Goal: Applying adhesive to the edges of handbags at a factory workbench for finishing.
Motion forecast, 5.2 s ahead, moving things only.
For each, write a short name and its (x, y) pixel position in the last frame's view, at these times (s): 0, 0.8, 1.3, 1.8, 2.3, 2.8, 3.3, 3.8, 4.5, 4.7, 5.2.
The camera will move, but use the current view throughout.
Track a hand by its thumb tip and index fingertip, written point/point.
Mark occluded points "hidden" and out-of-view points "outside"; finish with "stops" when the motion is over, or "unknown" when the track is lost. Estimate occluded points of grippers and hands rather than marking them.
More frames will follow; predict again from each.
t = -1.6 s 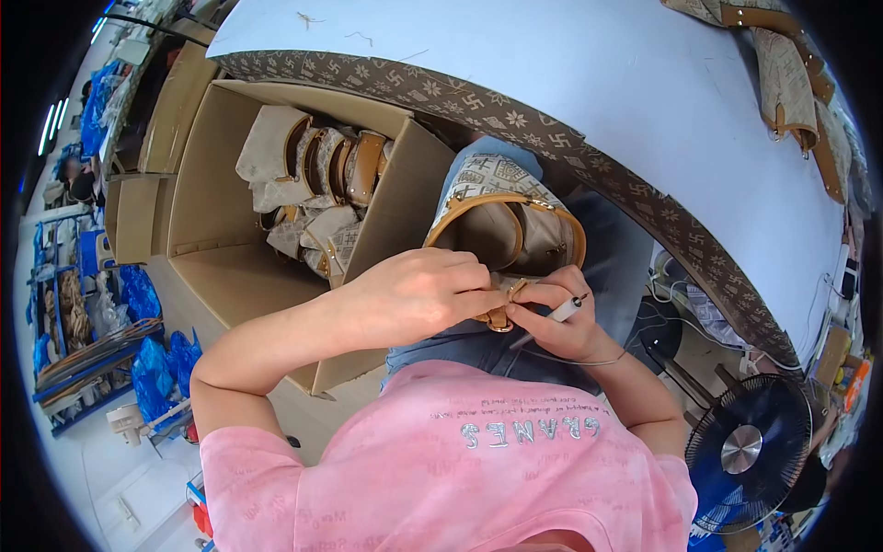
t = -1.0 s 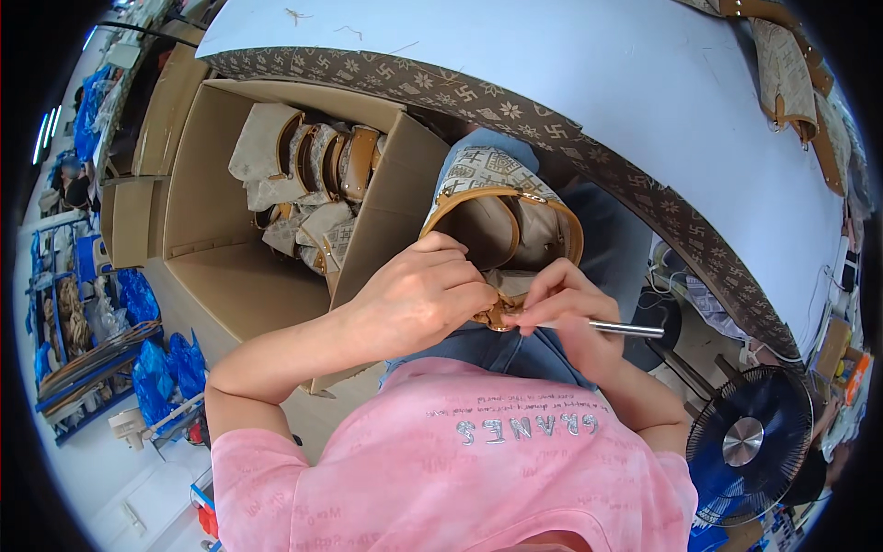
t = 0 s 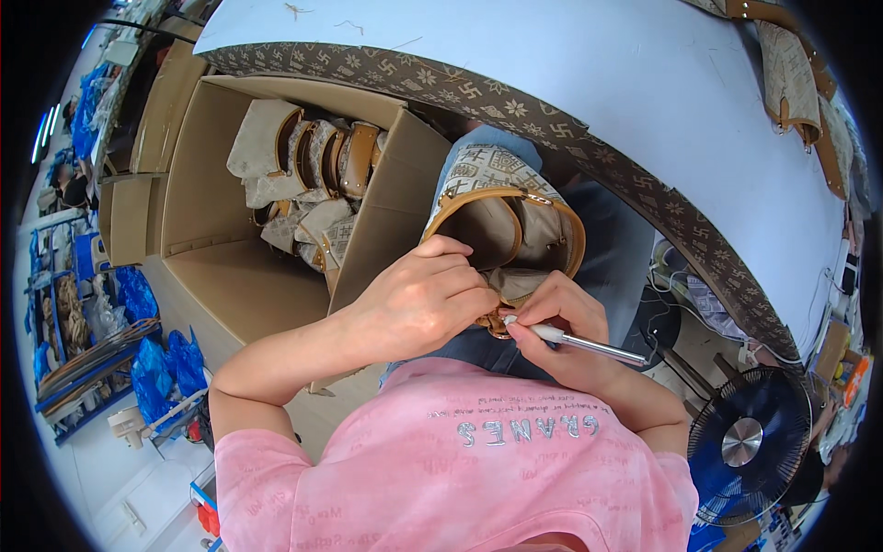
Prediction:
white and silver pen tool: (574, 341) (588, 328) (744, 332) (632, 296) (616, 304) (604, 311) (603, 316) (652, 308) (640, 291) (640, 283) (620, 303)
beige patterned handbag with tan trim: (502, 221) (502, 219) (581, 275) (553, 284) (552, 287) (548, 283) (549, 284) (561, 285) (546, 282) stops
right hand: (512, 327)/(525, 321) (527, 319)/(537, 312) (722, 320)/(720, 302) (580, 276)/(589, 278) (552, 289)/(567, 287) (546, 289)/(558, 288) (545, 293)/(560, 291) (605, 281)/(616, 283) (601, 283)/(607, 278) (592, 273)/(600, 268) (560, 284)/(573, 280)

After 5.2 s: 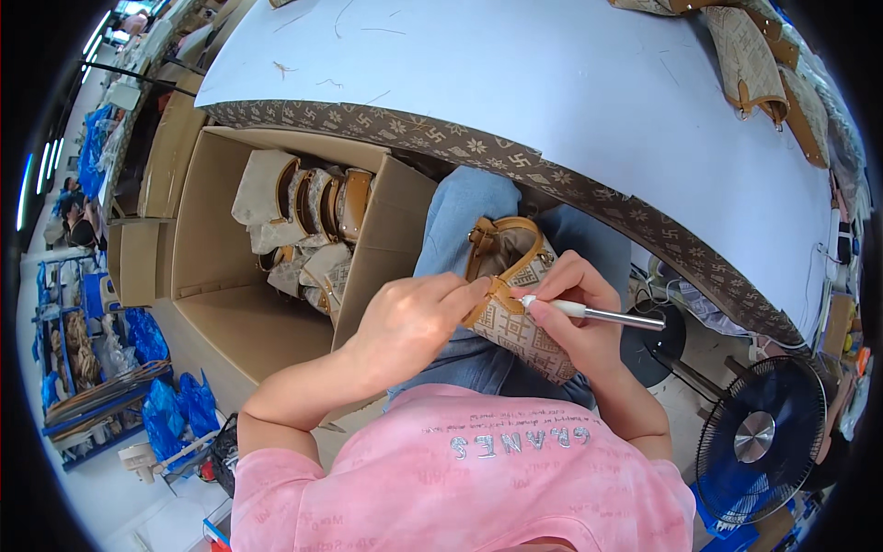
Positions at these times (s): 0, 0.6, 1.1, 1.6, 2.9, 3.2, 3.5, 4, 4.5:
white and silver pen tool: (592, 313) (568, 329) (563, 338) (673, 322) (756, 326) (608, 260) (583, 282) (535, 279) (551, 283)
beige patterned handbag with tan trim: (520, 301) (515, 294) (516, 297) (536, 303) hidden (348, 221) stops
beige patterned handbag with tan trim: hidden hidden hidden hidden (434, 243) (469, 303) (471, 308) (473, 308) (483, 309)
left hand: (472, 304)/(479, 286) (487, 283)/(491, 280) (488, 288)/(492, 284) (506, 330)/(556, 288) (364, 204)/(341, 213) (423, 251)/(424, 252) (418, 264)/(443, 262) (463, 259)/(455, 248) (471, 251)/(471, 236)
right hand: (533, 302)/(543, 297) (510, 311)/(523, 302) (509, 316)/(521, 307) (674, 302)/(653, 264) (797, 272)/(780, 228) (602, 236)/(569, 209) (551, 254)/(541, 243) (496, 257)/(499, 239) (509, 255)/(515, 236)

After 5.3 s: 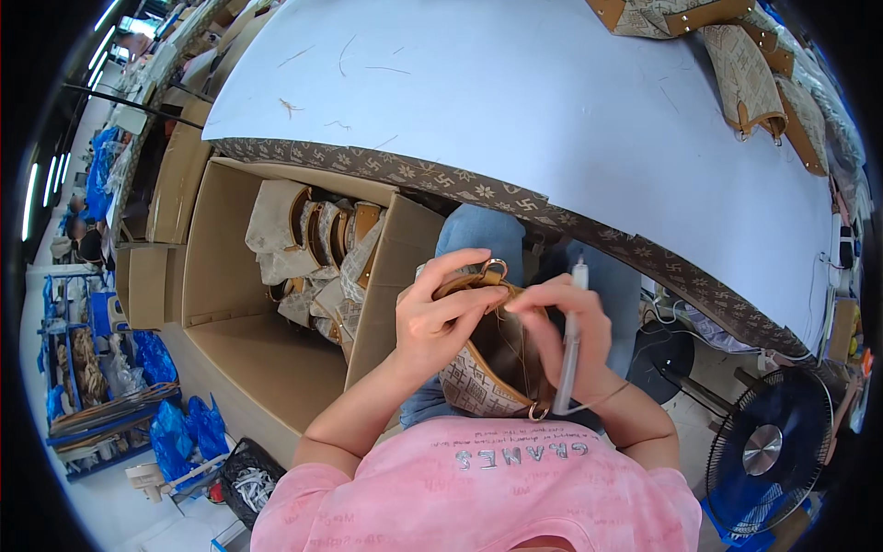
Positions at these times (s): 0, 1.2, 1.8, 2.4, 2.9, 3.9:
white and silver pen tool: (573, 335) (572, 323) (571, 322) (551, 345) (541, 377) (566, 355)
beige patterned handbag with tan trim: (494, 345) (492, 342) (493, 340) (462, 284) stops
left hand: (483, 297)/(500, 290) (479, 311)/(494, 304) (478, 312)/(495, 308) (426, 245)/(422, 224) (460, 352)/(447, 350) (473, 360)/(478, 355)
right hand: (525, 321)/(529, 308) (517, 306)/(526, 300) (515, 307)/(526, 300) (496, 360)/(509, 333) (495, 366)/(505, 368) (508, 364)/(514, 354)

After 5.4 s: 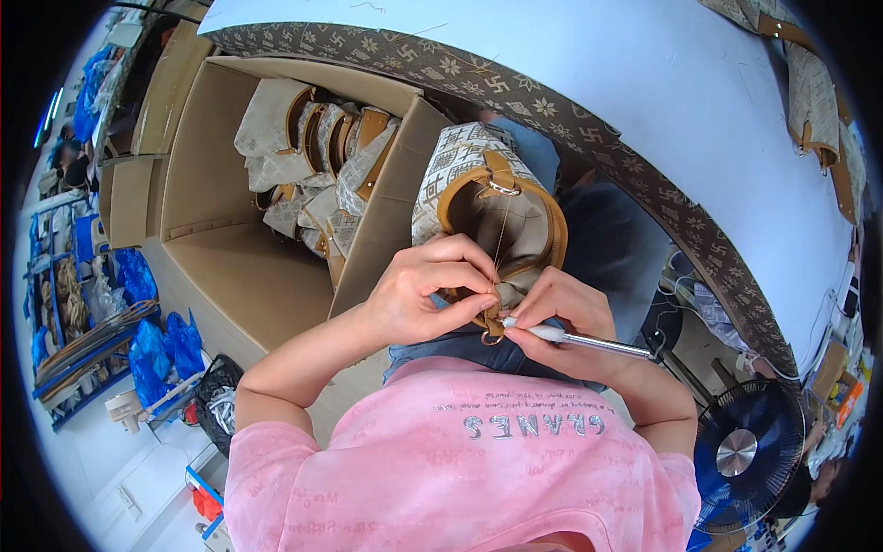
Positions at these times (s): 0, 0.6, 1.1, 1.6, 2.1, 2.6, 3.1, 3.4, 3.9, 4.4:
white and silver pen tool: (575, 338) (598, 287) (786, 370) (667, 285) (666, 294) (667, 315) (653, 319) (645, 325) (631, 332) (627, 338)
beige patterned handbag with tan trim: (488, 215) (491, 210) (569, 272) (577, 276) (575, 274) (575, 278) (578, 278) (579, 281) (575, 276) (573, 275)
right hand: (509, 333)/(525, 326) (534, 277)/(550, 267) (788, 345)/(785, 332) (624, 267)/(632, 266) (631, 284)/(634, 283) (625, 295)/(634, 293) (597, 302)/(611, 300) (586, 305)/(601, 303) (572, 308)/(587, 303) (570, 310)/(585, 305)

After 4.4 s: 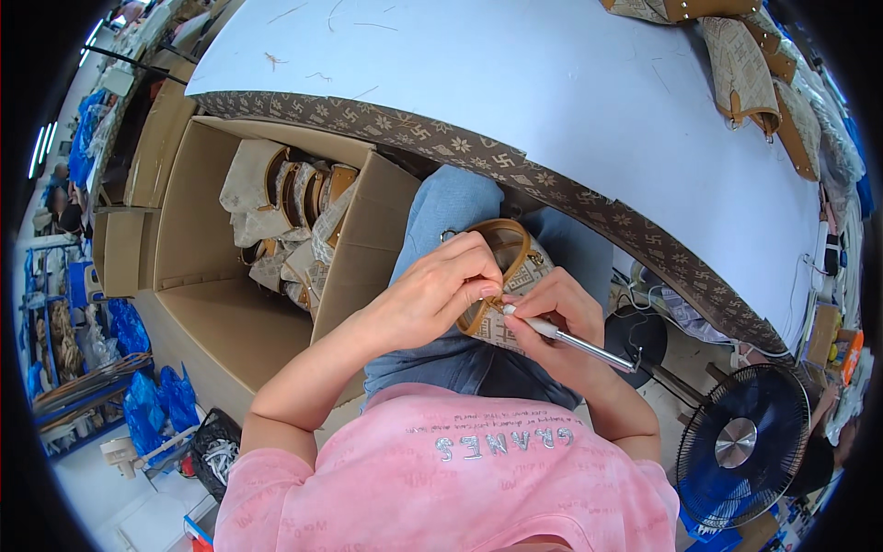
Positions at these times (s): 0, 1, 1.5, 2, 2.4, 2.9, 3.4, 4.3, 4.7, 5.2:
white and silver pen tool: (568, 338) (765, 344) (593, 313) (582, 304) (569, 315) (561, 330) (560, 333) (758, 342) (768, 343) (703, 307)
beige patterned handbag with tan trim: (506, 287) (529, 307) (488, 322) (490, 319) (482, 322) (485, 322) (489, 322) (231, 172) hidden hidden
beige patterned handbag with tan trim: outside outside outside outside outside outside outside outside outside (472, 285)
right hand: (510, 321)/(520, 312) (770, 313)/(763, 315) (543, 305)/(551, 304) (526, 296)/(536, 295) (506, 304)/(514, 296) (502, 313)/(513, 304) (502, 315)/(512, 305) (782, 324)/(768, 296) (791, 330)/(778, 301) (685, 274)/(704, 257)

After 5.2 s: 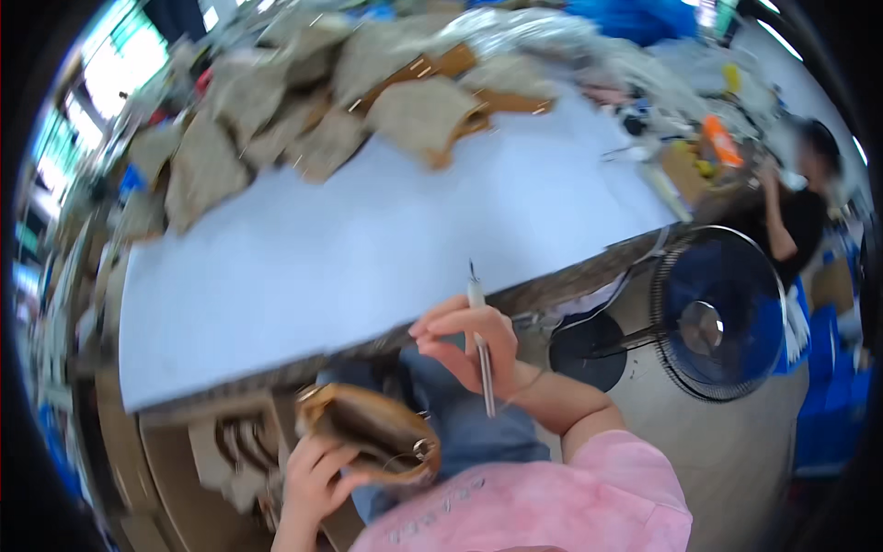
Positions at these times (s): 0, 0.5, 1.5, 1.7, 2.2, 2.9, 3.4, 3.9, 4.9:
white and silver pen tool: (481, 342) (389, 400) (399, 375) (404, 376) (411, 373) (415, 369) (412, 369) (396, 376) (398, 387)
beige patterned handbag with tan trim: (370, 433) (380, 441) stops
left hand: (371, 469)/(352, 450) (327, 433)/(324, 416) (356, 410)/(339, 402) (356, 405)/(343, 402) (360, 408)/(343, 402) (365, 406)/(350, 398) (357, 411)/(346, 407) (359, 412)/(332, 403) (353, 415)/(346, 421)
right hand: (442, 340)/(451, 315) (366, 404)/(363, 397) (405, 347)/(367, 372) (373, 378)/(365, 384) (376, 384)/(383, 382) (382, 378)/(389, 378) (377, 380)/(386, 379) (369, 386)/(376, 384) (366, 396)/(364, 392)

